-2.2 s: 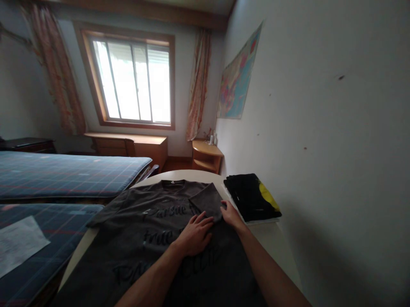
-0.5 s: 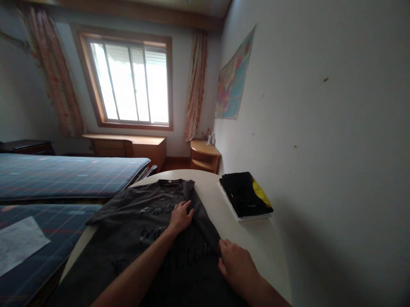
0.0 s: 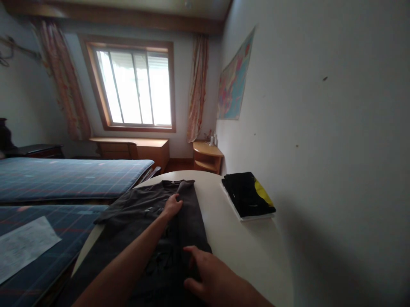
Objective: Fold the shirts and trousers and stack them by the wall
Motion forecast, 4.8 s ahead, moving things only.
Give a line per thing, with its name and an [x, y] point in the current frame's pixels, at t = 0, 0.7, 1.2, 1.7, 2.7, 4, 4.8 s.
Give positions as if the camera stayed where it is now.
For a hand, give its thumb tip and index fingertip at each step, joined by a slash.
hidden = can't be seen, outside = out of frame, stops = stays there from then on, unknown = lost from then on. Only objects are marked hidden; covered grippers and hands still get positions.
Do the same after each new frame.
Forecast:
dark gray T-shirt with black lettering: [161, 246] [159, 236] [158, 232] [159, 231] [157, 235] [183, 221] [183, 222]
left hand: [182, 201]/[181, 194] [182, 209]/[182, 201] [181, 209]/[182, 199] [180, 206]/[180, 197] [176, 206]/[178, 203] [184, 218]/[181, 205] [186, 218]/[190, 208]
right hand: [189, 284]/[184, 249] [198, 200]/[197, 201] [196, 182]/[194, 180] [189, 179]/[189, 177] [181, 200]/[182, 193] [200, 214]/[206, 204] [205, 223]/[208, 213]

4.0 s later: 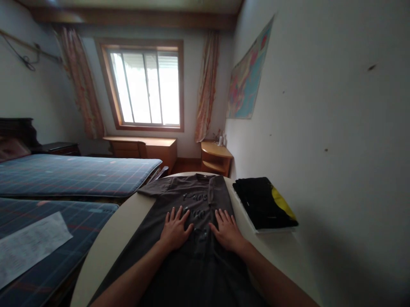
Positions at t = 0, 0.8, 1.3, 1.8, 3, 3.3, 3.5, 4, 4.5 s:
dark gray T-shirt with black lettering: [191, 229] [191, 231] [186, 243] [186, 247] [185, 249] [185, 249] [184, 248] [186, 243] [185, 242]
left hand: [192, 225]/[189, 210] [195, 227]/[198, 215] [203, 259]/[212, 237] [209, 268]/[222, 248] [212, 296]/[226, 302] [208, 298]/[220, 299] [207, 296]/[220, 297] outside outside
right hand: [209, 223]/[216, 211] [215, 234]/[218, 222] [253, 300]/[256, 295] outside outside outside outside [209, 223]/[214, 222] [210, 214]/[212, 216]

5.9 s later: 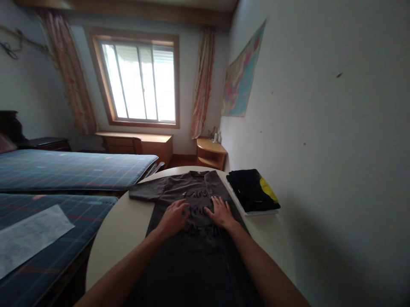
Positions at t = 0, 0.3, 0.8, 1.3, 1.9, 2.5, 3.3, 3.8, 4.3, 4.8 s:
dark gray T-shirt with black lettering: [193, 232] [192, 232] [192, 232] [192, 232] [194, 230] [190, 229] [189, 227] [188, 228] [188, 226] [189, 224]
left hand: [187, 213]/[190, 207] [146, 197]/[137, 191] [143, 186]/[140, 183] [144, 183]/[142, 180] [176, 205]/[180, 192] [158, 203]/[160, 197] [159, 200]/[162, 199] stops

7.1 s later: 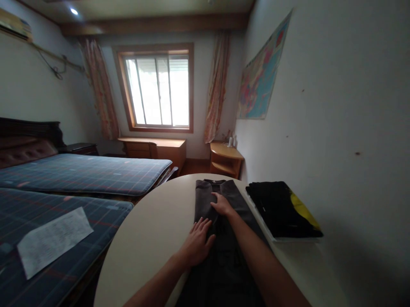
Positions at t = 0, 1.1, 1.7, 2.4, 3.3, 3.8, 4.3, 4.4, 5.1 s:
dark gray T-shirt with black lettering: [223, 240] [219, 233] [222, 244] [224, 246] [220, 235] [221, 234] [222, 234] [222, 235] [224, 250]
left hand: [214, 234]/[213, 221] [201, 230]/[196, 227] [215, 283]/[216, 260] outside outside outside outside/[243, 283] outside/[242, 280] [212, 254]/[216, 237]
right hand: [212, 203]/[211, 194] [212, 209]/[213, 200] [225, 255]/[219, 240] [232, 258]/[222, 250] [213, 207]/[211, 202] [218, 209]/[218, 202] [217, 214]/[219, 202] [216, 218]/[218, 206] [216, 236]/[217, 223]

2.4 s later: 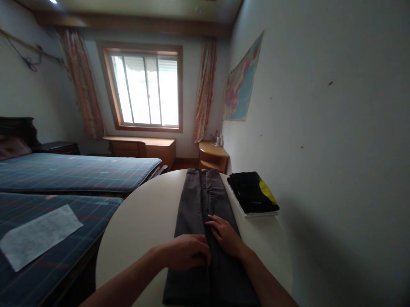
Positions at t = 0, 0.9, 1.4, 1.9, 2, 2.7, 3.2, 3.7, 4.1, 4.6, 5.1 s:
left hand: [201, 267]/[209, 272] [200, 279]/[208, 280] [210, 276]/[215, 276] [205, 276]/[218, 242] [206, 276]/[217, 240] [195, 226]/[199, 215] [195, 223]/[192, 208] [196, 223]/[193, 208] [196, 223]/[196, 208] [196, 223]/[196, 208] [196, 212]/[196, 201]
right hand: [212, 229]/[205, 224] [198, 194]/[198, 191] [203, 196]/[203, 191] [202, 200]/[204, 191] [201, 202]/[203, 194] [200, 215]/[201, 206] [181, 195]/[182, 191] [184, 182]/[188, 179] [194, 184]/[200, 181] [202, 197]/[205, 190] [199, 201]/[203, 194]

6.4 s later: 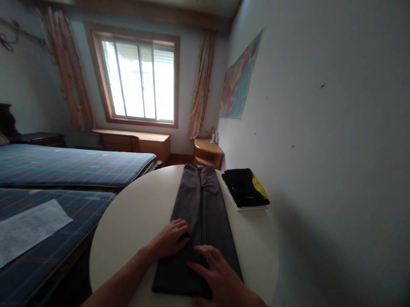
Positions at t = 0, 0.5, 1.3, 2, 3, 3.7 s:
dark gray T-shirt with black lettering: [200, 215] [200, 215] [200, 215] [202, 204] [200, 203] [198, 237]
left hand: [187, 239]/[190, 237] [186, 274]/[190, 251] [163, 267]/[180, 257] [182, 193]/[188, 187] [178, 236]/[186, 235] [180, 245]/[186, 237]
right hand: outside/[188, 265] [198, 270]/[196, 272] [241, 286]/[224, 275] [227, 198]/[225, 196] [214, 238]/[207, 232] [216, 253]/[210, 248]

